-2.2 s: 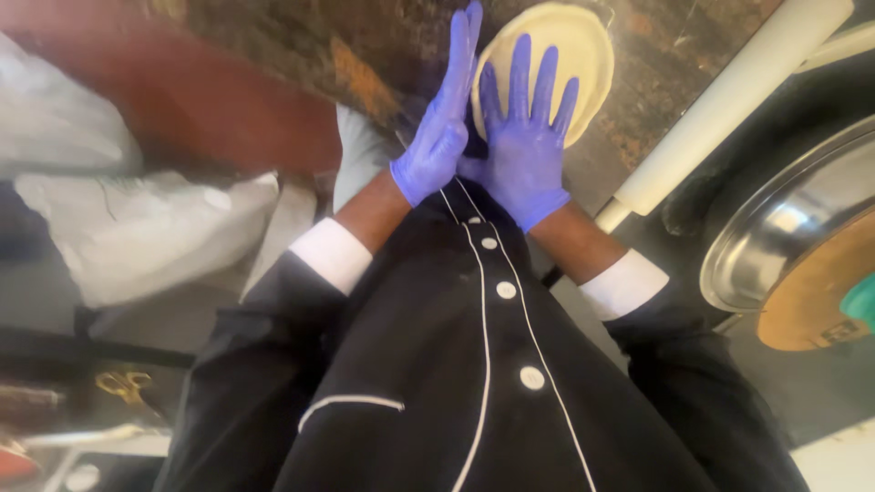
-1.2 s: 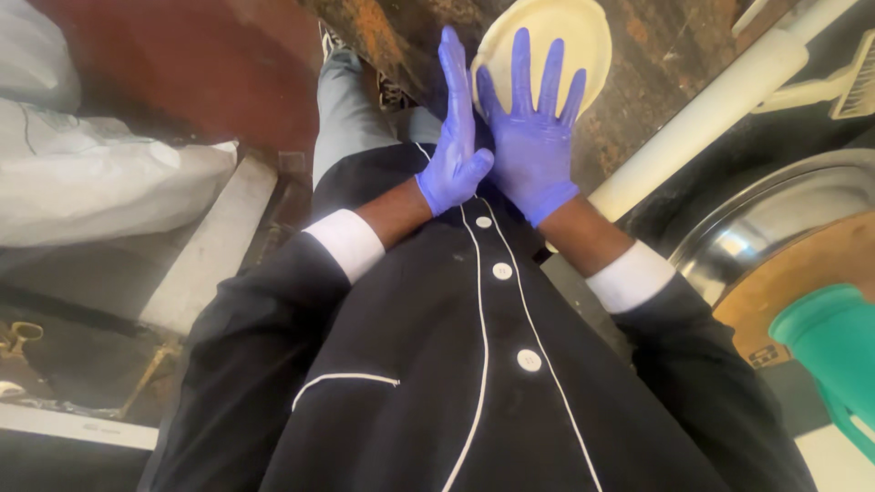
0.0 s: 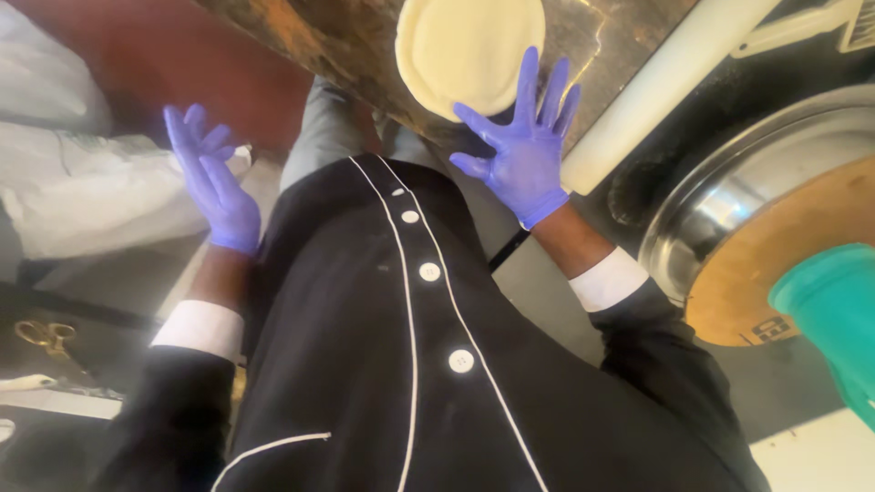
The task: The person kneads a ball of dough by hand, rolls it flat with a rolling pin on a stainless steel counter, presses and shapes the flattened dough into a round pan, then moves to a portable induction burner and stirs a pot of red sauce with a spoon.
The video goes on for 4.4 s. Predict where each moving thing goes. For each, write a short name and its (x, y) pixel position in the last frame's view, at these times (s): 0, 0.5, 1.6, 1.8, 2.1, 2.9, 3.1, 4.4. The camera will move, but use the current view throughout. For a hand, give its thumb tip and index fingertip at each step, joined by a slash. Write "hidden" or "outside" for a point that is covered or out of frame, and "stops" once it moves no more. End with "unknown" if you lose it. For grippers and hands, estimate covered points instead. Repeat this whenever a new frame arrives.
round flattened pizza dough: (470, 48) (470, 48) (470, 48) (470, 48) (470, 48) (470, 48) (470, 48) (485, 28)
left hand: (206, 152)/(171, 116) (216, 169)/(183, 135) (211, 177)/(190, 146) (196, 177)/(182, 154) (179, 174)/(187, 161) (109, 49)/(152, 56) (97, 8)/(144, 25) (218, 117)/(238, 98)
right hand: (456, 160)/(459, 107) (488, 148)/(497, 105) (502, 90)/(544, 46) (506, 75)/(545, 30) (503, 60)/(536, 19) (445, 58)/outside (423, 62)/(456, 15) (520, 35)/(524, 25)

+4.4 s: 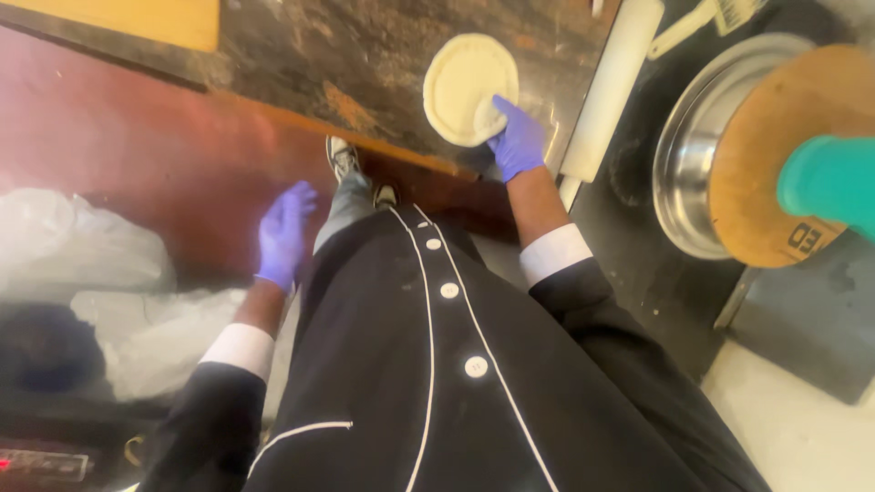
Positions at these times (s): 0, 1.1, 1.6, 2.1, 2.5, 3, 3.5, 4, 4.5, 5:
round flattened pizza dough: (470, 90) outside (417, 24) (341, 38) (586, 142) (398, 81) (500, 158) (581, 143) (515, 13) (416, 129)
left hand: (295, 196)/(305, 185) (526, 131)/(538, 107) (387, 40)/outside (346, 131)/(378, 19) (402, 231)/(411, 192) (368, 83)/(387, 69) (518, 208)/(559, 170) (569, 185)/(602, 134) (445, 65)/(448, 36) (441, 157)/(470, 114)
right hand: (495, 85)/(495, 83) outside (424, 37)/outside (319, 48)/(319, 16) (453, 79)/(465, 45) (411, 71)/(402, 30) (432, 174)/(425, 146) (520, 84)/(525, 53) (476, 38)/outside (387, 110)/(380, 74)

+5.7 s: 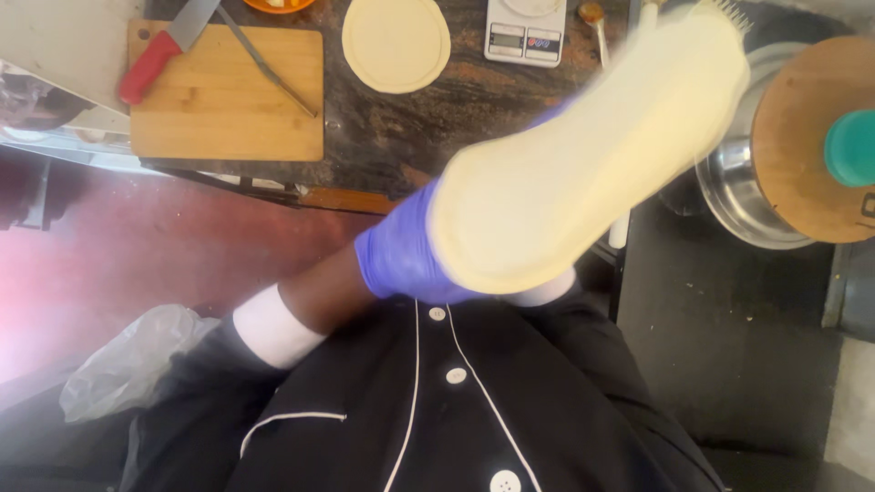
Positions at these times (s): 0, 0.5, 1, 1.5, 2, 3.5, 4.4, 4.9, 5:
round flattened pizza dough: (588, 157) (460, 147) (483, 152) (693, 60) (331, 120) outside (388, 167) outside outside
left hand: (503, 263)/(536, 231) (447, 153)/(461, 133) (530, 178)/(544, 135) (562, 235)/(593, 208) (372, 116)/(368, 83) (503, 118)/(512, 102) (396, 201)/(399, 161) unknown
right hand: (502, 125)/(508, 93) (448, 143)/(432, 109) (454, 188)/(446, 161) (582, 70)/(588, 28) (360, 143)/(340, 110) outside (365, 154)/(370, 129) outside outside

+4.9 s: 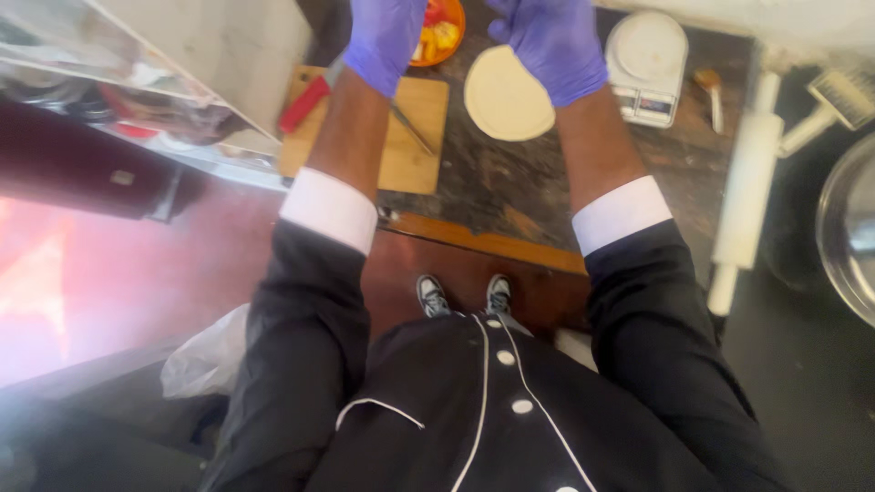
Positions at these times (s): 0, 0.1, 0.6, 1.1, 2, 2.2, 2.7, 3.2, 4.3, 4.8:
round flattened pizza dough: (385, 38) (361, 6) (655, 143) (423, 33) outside (349, 67) (834, 125) (251, 146) (543, 242) (584, 204)
round metal mesh pizza screen: hidden hidden hidden hidden hidden hidden hidden hidden outside (594, 458)
right hand: (515, 6)/outside (474, 16)/(463, 5) (572, 115)/(581, 82) (460, 69)/(449, 33) (438, 29)/(415, 18) (392, 184)/(377, 165) (703, 90)/(757, 48) (463, 205)/(452, 194) outside (585, 464)/(609, 460)

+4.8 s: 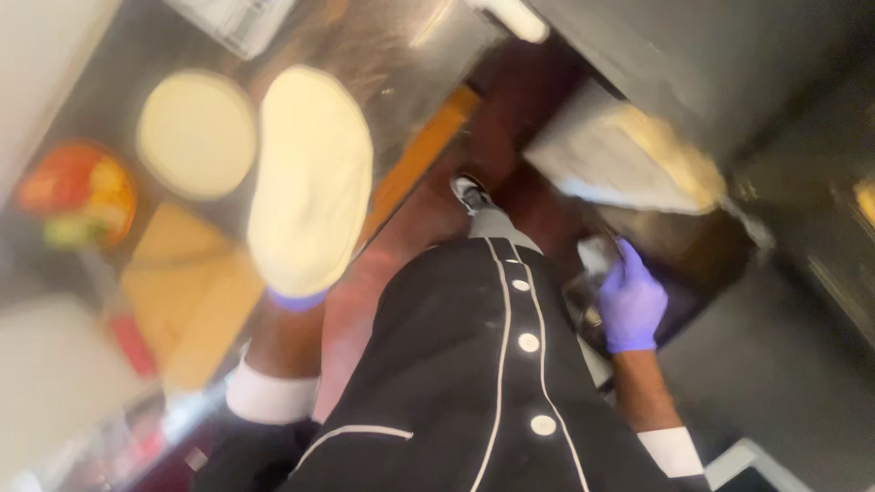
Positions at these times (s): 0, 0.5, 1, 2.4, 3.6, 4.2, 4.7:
round flattened pizza dough: (310, 180) (241, 144) outside (371, 100) (379, 122) (399, 130) (382, 134)
round metal mesh pizza screen: (602, 260) (344, 105) stops
left hand: (353, 187)/(325, 150) (319, 119)/(248, 76) (252, 64)/(228, 30) (360, 148)/(366, 141) (349, 193)/(325, 187) (373, 152)/(359, 156) (352, 170)/(346, 183)
right hand: (611, 258)/(621, 232) (353, 192)/(315, 165) outside (417, 85)/(408, 83) (435, 78)/(421, 57) (371, 137)/(358, 133) (320, 111)/(311, 104)

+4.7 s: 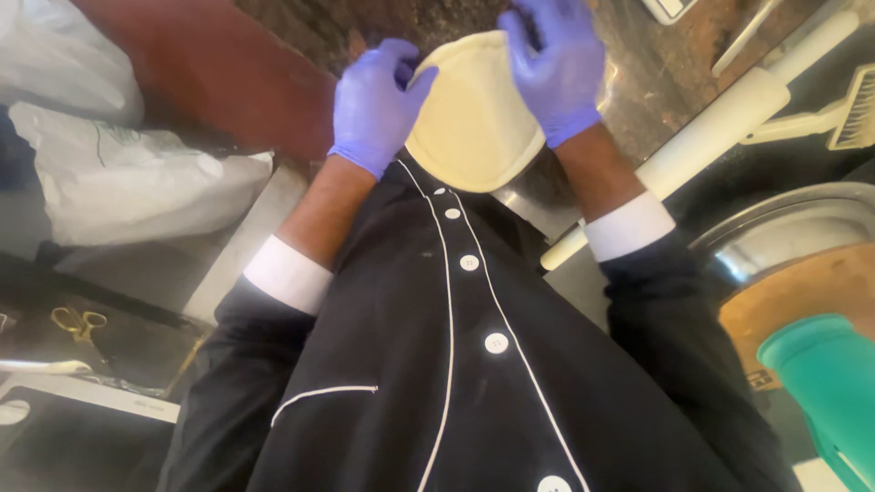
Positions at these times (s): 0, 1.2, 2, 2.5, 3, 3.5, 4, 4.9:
round flattened pizza dough: (474, 112) (471, 62) (464, 143) (470, 129) (468, 141) (465, 145) (475, 141) (467, 134)
left hand: (428, 73)/(410, 58) (468, 6)/outside (466, 107)/(477, 85) (474, 61)/(467, 34) (499, 155)/(558, 139) (507, 151)/(521, 151) unknown
right hand: (513, 27)/(523, 9) (512, 79)/(553, 70) (505, 124)/(519, 113) (545, 119)/(563, 113) (495, 166)/(516, 169) (504, 174)/(513, 184) (528, 192)/(541, 191) (521, 95)/(537, 92)

